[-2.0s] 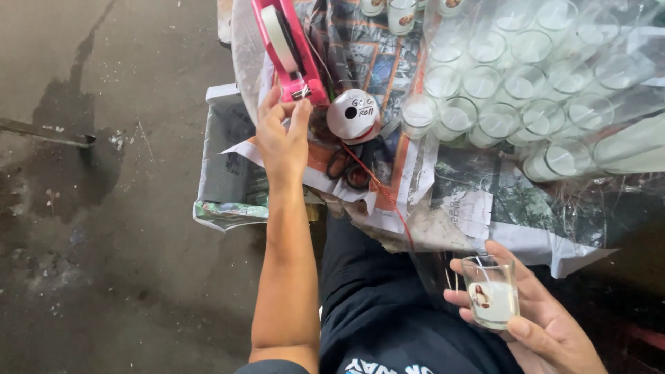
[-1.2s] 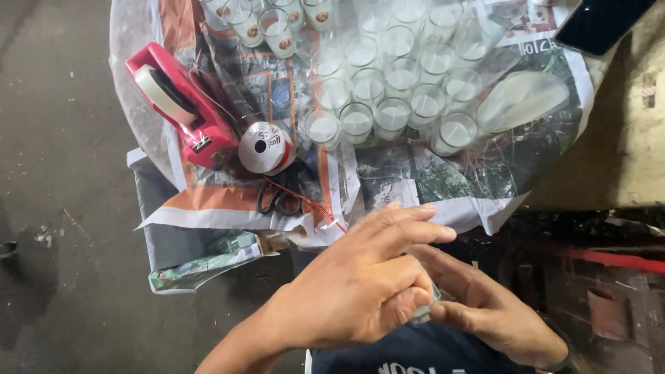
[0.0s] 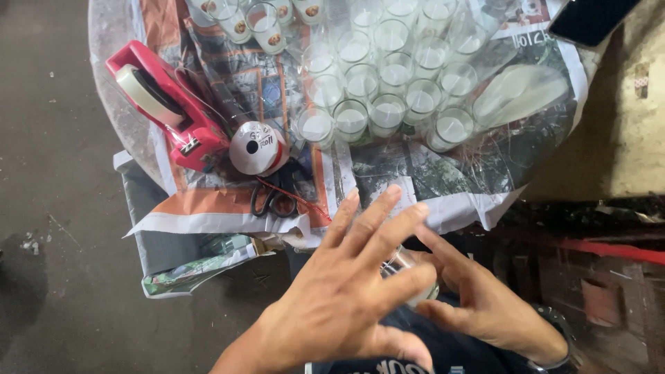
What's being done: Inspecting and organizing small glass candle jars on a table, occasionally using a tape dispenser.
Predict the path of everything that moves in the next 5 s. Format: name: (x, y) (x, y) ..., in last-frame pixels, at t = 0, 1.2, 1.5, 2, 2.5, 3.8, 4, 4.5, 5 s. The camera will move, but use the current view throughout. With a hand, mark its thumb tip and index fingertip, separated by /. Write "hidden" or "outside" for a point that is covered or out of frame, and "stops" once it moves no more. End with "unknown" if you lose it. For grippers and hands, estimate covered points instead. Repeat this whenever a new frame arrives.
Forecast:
small glass candle jar with sticker: (409, 278) (456, 261) (448, 268) (439, 263) (433, 272) (436, 243) (435, 244) (427, 240) (437, 232)
clear plastic wrapping sheet: hidden (389, 230) (414, 200) (441, 208) (454, 223) (428, 205) (427, 204) (406, 200) (411, 200)
left hand: (434, 367)/(424, 272) (330, 224)/(328, 230) (341, 209)/(343, 213) (366, 208)/(363, 208) (390, 215)/(383, 211) (412, 248)/(397, 254) (417, 249)/(393, 257) (409, 238)/(391, 257) (378, 232)/(377, 244)
right hand: (412, 305)/(410, 225) (491, 261)/(446, 222) (495, 267)/(428, 228) (482, 260)/(415, 230) (466, 275)/(420, 237) (441, 249)/(429, 212) (445, 246)/(420, 215) (417, 259)/(426, 204) (426, 242)/(445, 194)

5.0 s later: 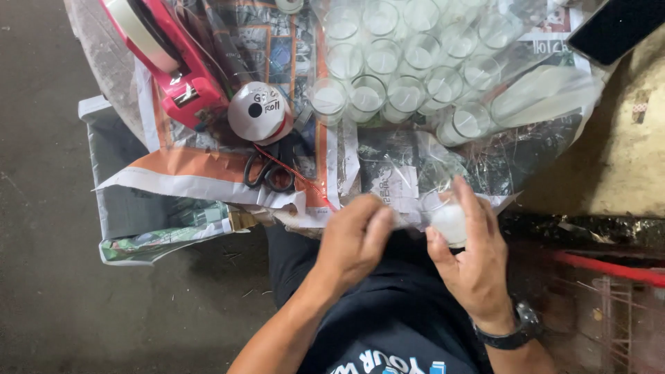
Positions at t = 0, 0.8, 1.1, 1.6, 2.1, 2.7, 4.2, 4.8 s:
small glass candle jar with sticker: (447, 218) (468, 229) (455, 235) (452, 246) (477, 256) (496, 244) (594, 265) (496, 234)
clear plastic wrapping sheet: (424, 182) (442, 190) (438, 192) (438, 196) (459, 188) (484, 181) (612, 174) (484, 169)
left hand: (386, 211)/(381, 224) (401, 213)/(375, 165) (335, 179)/(350, 177) (441, 267)/(423, 271) (203, 150)/(201, 149) (172, 82)/(184, 107) (472, 307)/(438, 299) (472, 248)/(440, 241)
right hand: (434, 227)/(460, 180) (452, 241)/(482, 198) (448, 256)/(455, 198) (458, 265)/(445, 204) (472, 277)/(468, 208) (493, 261)/(493, 199) (590, 296)/(579, 202) (492, 257)/(504, 186)

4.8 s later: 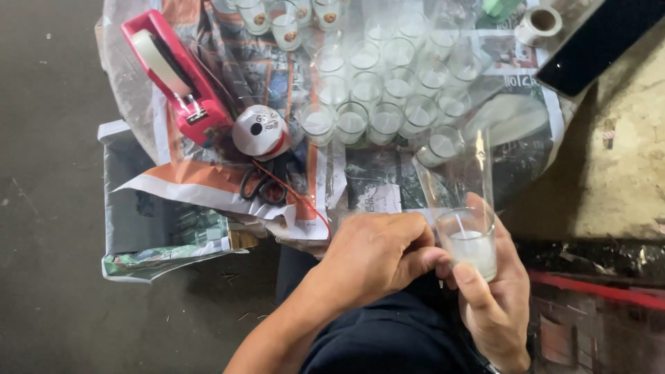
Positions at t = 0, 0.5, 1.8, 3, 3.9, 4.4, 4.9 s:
small glass candle jar with sticker: (469, 245) (444, 235) outside (355, 27) stops
small glass candle jar with sticker: (286, 29) (286, 29) hidden (268, 42) (387, 179) (391, 205) (391, 205)
clear plastic wrapping sheet: (457, 187) (451, 188) outside (349, 2) hidden hidden hidden
left hand: (444, 256)/(417, 251) (436, 264)/(404, 259) (348, 2)/outside (270, 57)/(263, 48) (388, 200)/(373, 184) (532, 127)/(515, 109) (533, 98)/(521, 95)
right hand: (463, 265)/(477, 203) (459, 269)/(445, 216) (403, 213)/(399, 203) (405, 212)/(399, 204) (574, 150)/(601, 110) (519, 125)/(539, 93) (532, 103)/(532, 94)

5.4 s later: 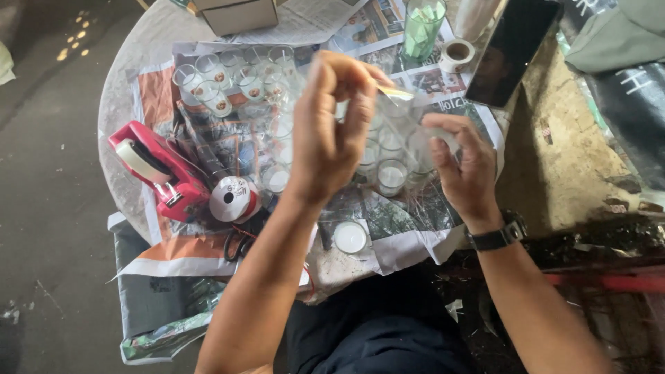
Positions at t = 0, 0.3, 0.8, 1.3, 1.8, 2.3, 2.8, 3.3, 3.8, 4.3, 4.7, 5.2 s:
small glass candle jar with sticker: (350, 238) (350, 238) (361, 233) (366, 219) (356, 230) (350, 257) (345, 272) (345, 277) (341, 278) (358, 285) (356, 283) (351, 279)
clear plastic wrapping sheet: (400, 119) (303, 183) (271, 216) (301, 237) (308, 271) (300, 280) (297, 281) (296, 280) (296, 277) (315, 293) (315, 285) (319, 291)
left hand: (369, 93)/(373, 97) (274, 129)/(273, 138) (249, 162)/(246, 167) (260, 201)/(269, 192) (310, 210)/(312, 215) (319, 210)/(310, 217) (320, 214)/(308, 219) (317, 219)/(309, 222) (322, 216)/(313, 219) (152, 182)/(150, 192) (154, 187)/(165, 194) (169, 215)/(170, 217)
right hand: (434, 138)/(430, 123) (424, 210)/(425, 190) (347, 259)/(345, 220) (359, 239)/(351, 202) (388, 225)/(350, 197) (371, 251)/(342, 224) (352, 284)/(338, 237) (352, 291)/(337, 245) (347, 292)/(337, 242) (366, 303)/(351, 251) (365, 304)/(352, 248) (358, 296)/(345, 245)

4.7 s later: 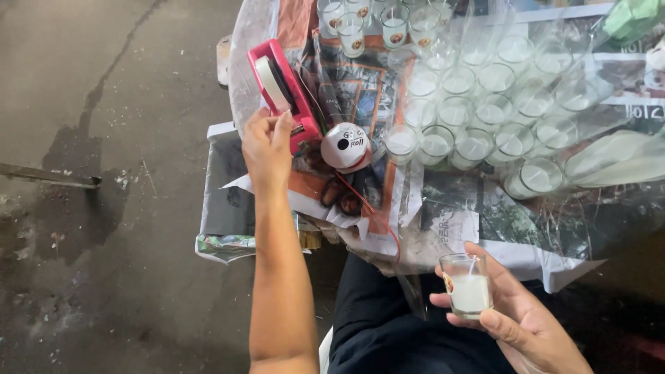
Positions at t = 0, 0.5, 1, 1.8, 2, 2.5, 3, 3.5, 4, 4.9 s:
small glass candle jar with sticker: (467, 286) (467, 280) (475, 275) (479, 283) (475, 288) (522, 289) (514, 279) (515, 283) (500, 283) (506, 270)
clear plastic wrapping sheet: (421, 270) (429, 279) hidden hidden hidden (471, 294) (462, 256) (492, 216) (526, 238) (505, 223)
left hand: (285, 117)/(290, 127) (290, 148)/(289, 150) (479, 288)/(489, 301) (475, 290)/(488, 270) (492, 341)/(485, 269) (412, 271)/(435, 250) (416, 239)/(414, 248) (433, 222)/(433, 229) (462, 231)/(458, 234) (490, 249)/(483, 255)
right hand: (485, 315)/(471, 246) (485, 306)/(467, 241) (496, 305)/(474, 240) (475, 305)/(478, 231) (469, 314)/(490, 227) (546, 322)/(516, 243) (545, 313)/(510, 238) (572, 285)/(495, 248) (547, 281)/(485, 253) (493, 282)/(512, 242)

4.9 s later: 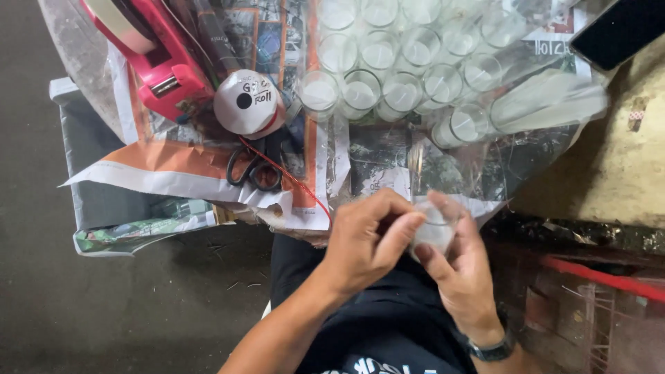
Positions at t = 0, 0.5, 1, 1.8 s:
clear plastic wrapping sheet: (431, 182) (436, 181) (408, 182) (432, 174)
left hand: (420, 217)/(412, 223) (417, 244)/(403, 248) (416, 244)/(394, 249) (113, 60)/(130, 96)
right hand: (422, 246)/(435, 197) (439, 244)/(424, 201) (419, 253)/(423, 194) (444, 250)/(446, 190)

